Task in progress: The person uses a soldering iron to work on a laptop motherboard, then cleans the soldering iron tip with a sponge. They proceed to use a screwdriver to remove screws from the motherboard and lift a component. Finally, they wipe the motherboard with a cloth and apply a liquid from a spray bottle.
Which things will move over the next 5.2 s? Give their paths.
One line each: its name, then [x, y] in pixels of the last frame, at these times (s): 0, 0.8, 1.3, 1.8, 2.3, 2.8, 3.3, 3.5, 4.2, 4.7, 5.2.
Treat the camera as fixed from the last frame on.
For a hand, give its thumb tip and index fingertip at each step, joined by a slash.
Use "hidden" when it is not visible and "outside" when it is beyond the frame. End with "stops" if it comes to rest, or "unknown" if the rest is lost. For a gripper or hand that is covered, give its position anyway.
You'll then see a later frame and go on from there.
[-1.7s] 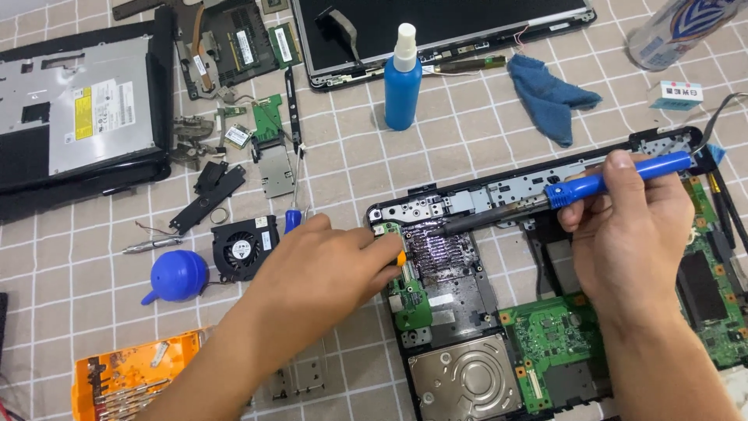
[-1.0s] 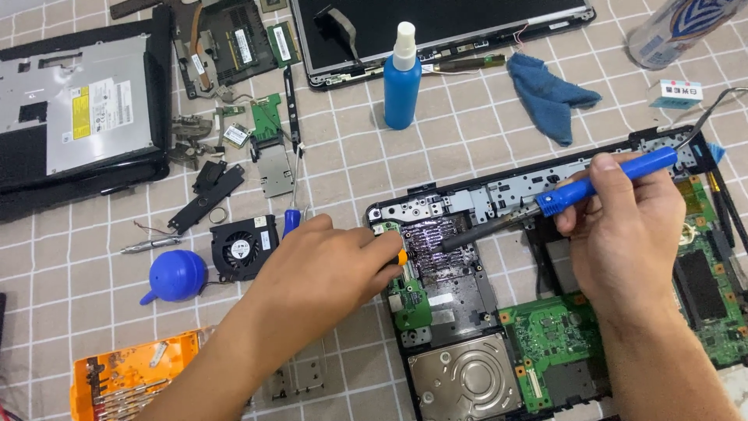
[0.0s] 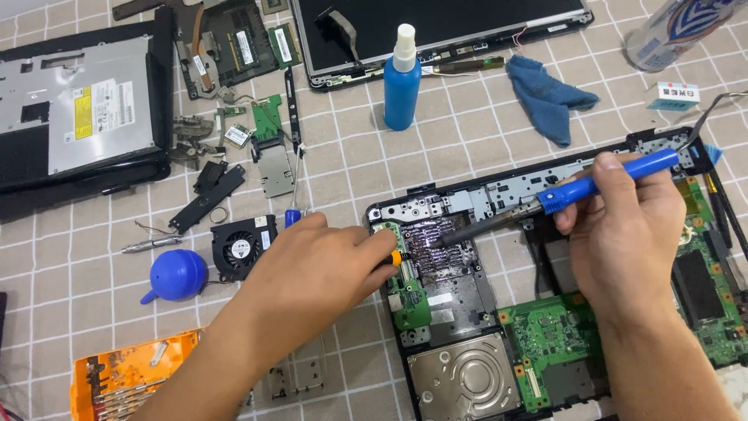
left hand: [392, 269]/[371, 263] [392, 275]/[370, 266] [376, 275]/[392, 256] [382, 276]/[397, 253] [379, 279]/[397, 252] [385, 276]/[405, 249] [381, 274]/[399, 249] [380, 273]/[398, 249] [376, 276]/[397, 251] [375, 274]/[387, 257] [375, 274]/[385, 265]

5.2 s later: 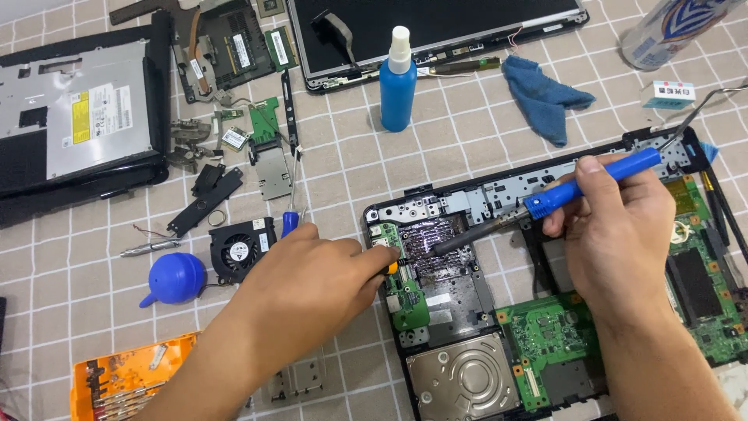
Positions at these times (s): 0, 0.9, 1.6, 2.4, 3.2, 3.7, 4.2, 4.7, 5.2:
blue-handled soldering iron: [545, 202] [546, 201] outside outside outside outside outside outside outside
orange and black screwdriver: [387, 269] [389, 269] [387, 246] hidden [624, 81] outside outside outside outside
left hand: [373, 275]/[382, 266] [372, 273]/[381, 268] [394, 267]/[388, 235] [199, 210]/[196, 214] [651, 123]/[653, 114] outside outside outside outside
right hand: [585, 160]/[583, 171] [584, 158]/[585, 173] outside outside outside outside outside outside outside

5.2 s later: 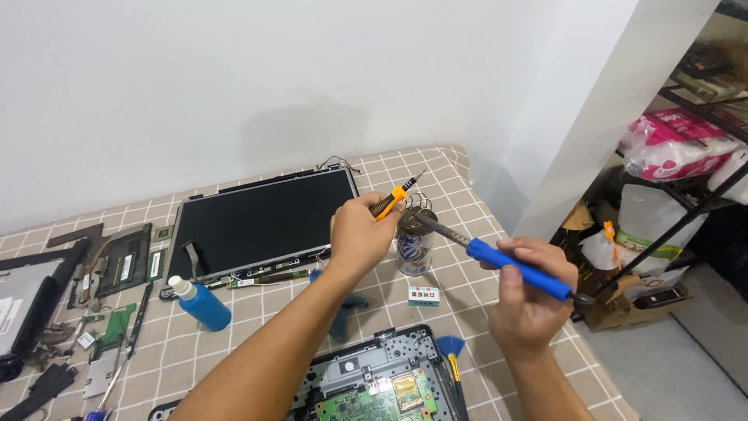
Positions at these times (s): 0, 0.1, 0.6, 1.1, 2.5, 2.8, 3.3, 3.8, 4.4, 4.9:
blue-handled soldering iron: [482, 250] [476, 251] [475, 240] [467, 238] [463, 231] [450, 228] [448, 228] [447, 225] [441, 205] [441, 205]
orange and black screwdriver: [392, 200] [392, 199] [381, 194] [370, 192] [381, 207] [389, 212] [395, 228] [393, 230] [223, 280] outside
left hand: [401, 204]/[398, 211] [402, 202]/[400, 210] [399, 200]/[401, 200] [393, 195]/[393, 201] [405, 206]/[408, 204] [412, 211]/[407, 208] [413, 229]/[404, 217] [409, 238]/[399, 221] [245, 291]/[230, 276] outside
right hand: [511, 264]/[525, 254] [501, 269]/[514, 256] [504, 260]/[510, 250] [493, 263]/[495, 251] [486, 252]/[489, 234] [470, 249]/[474, 230] [477, 246]/[476, 226] [474, 245]/[472, 222] [469, 271]/[481, 264] [331, 328]/[313, 307]

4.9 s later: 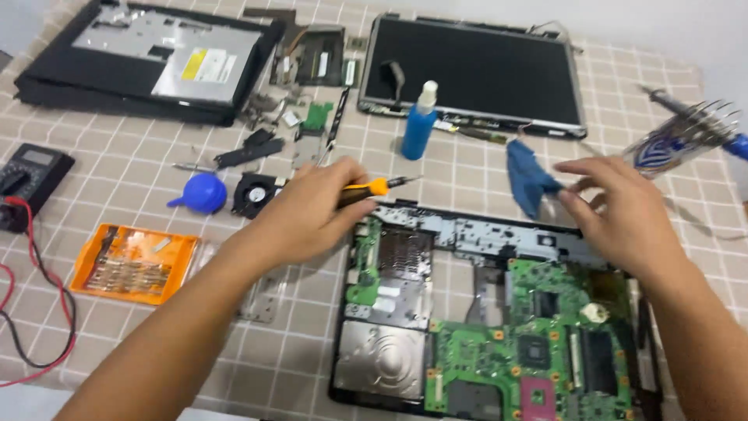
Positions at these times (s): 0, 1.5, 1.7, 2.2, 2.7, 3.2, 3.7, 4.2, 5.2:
orange and black screwdriver: [368, 188] [364, 199] [363, 202] [366, 205] [363, 203] [353, 198] [336, 180] [335, 175] [471, 187]
blue cloth: [529, 178] [418, 233] [392, 239] [421, 270] [397, 242] [448, 286] [480, 304] [532, 173] [494, 164]
left hand: [375, 204]/[360, 198] [357, 211]/[351, 202] [354, 213]/[352, 201] [353, 219]/[353, 204] [350, 215]/[350, 201] [354, 206]/[343, 203] [346, 192]/[330, 183] [341, 181]/[323, 178] [376, 226]/[375, 201]
right hand: [568, 197]/[556, 169] [424, 230]/[430, 218] [389, 254]/[388, 246] [439, 266]/[434, 258] [389, 276]/[390, 267] [474, 292]/[477, 289] [493, 322]/[488, 313] [517, 155]/[508, 138] [472, 183]/[459, 190]

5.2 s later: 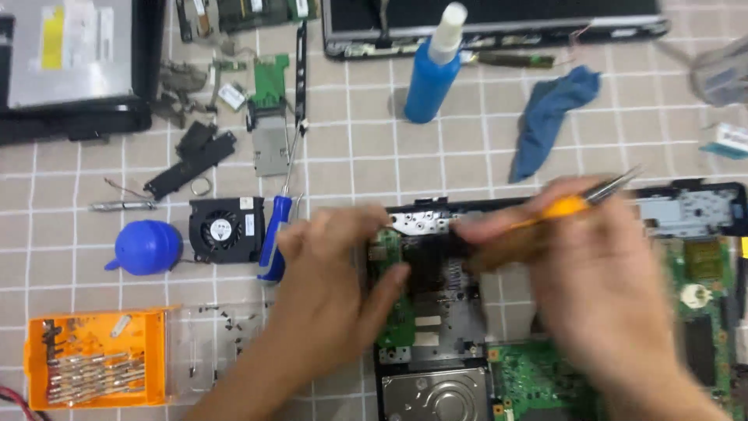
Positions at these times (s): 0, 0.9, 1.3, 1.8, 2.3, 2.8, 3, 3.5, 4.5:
orange and black screwdriver: [552, 215] [505, 311] [494, 316] [489, 324] [480, 332] [480, 325] [498, 318] [516, 307] [483, 317]
left hand: [399, 269]/[389, 228] [415, 323]/[418, 270] [413, 311]/[417, 264] [414, 307]/[421, 255] [412, 299]/[409, 281] [374, 263]/[394, 295] [384, 260]/[375, 281] [389, 250]/[383, 266] [397, 268]/[389, 202]
right hand: [559, 215]/[526, 213] [494, 313]/[504, 302] [488, 335]/[491, 305] [480, 339]/[486, 315] [477, 341]/[480, 337] [488, 341]/[490, 319] [489, 341]/[507, 319] [507, 320]/[512, 303] [474, 327]/[487, 323]

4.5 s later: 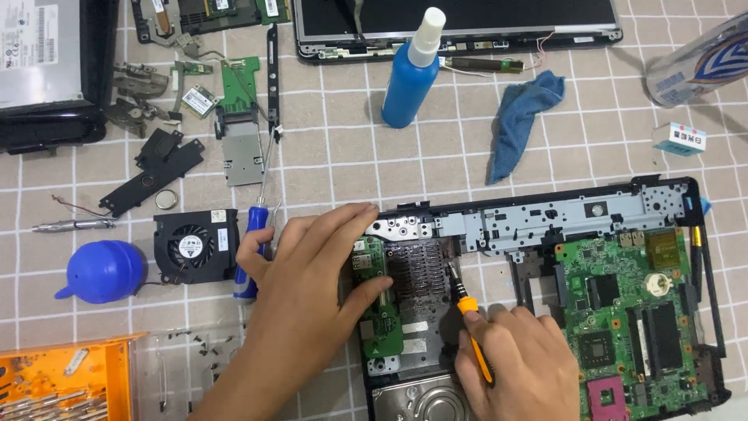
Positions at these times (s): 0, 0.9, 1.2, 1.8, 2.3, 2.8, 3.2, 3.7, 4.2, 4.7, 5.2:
orange and black screwdriver: [472, 322] [470, 318] [472, 315] [473, 319] [473, 315] [469, 311] [469, 313] [468, 313] [467, 306] [471, 318] [470, 314]
right hand: [463, 332]/[477, 327] [463, 326]/[472, 322] [465, 323]/[475, 316] [468, 329]/[480, 325] [465, 322]/[478, 314] [461, 321]/[474, 309] [459, 323]/[474, 313] [460, 323]/[473, 313] [460, 317]/[473, 304] [464, 330]/[476, 322] [462, 328]/[475, 315]

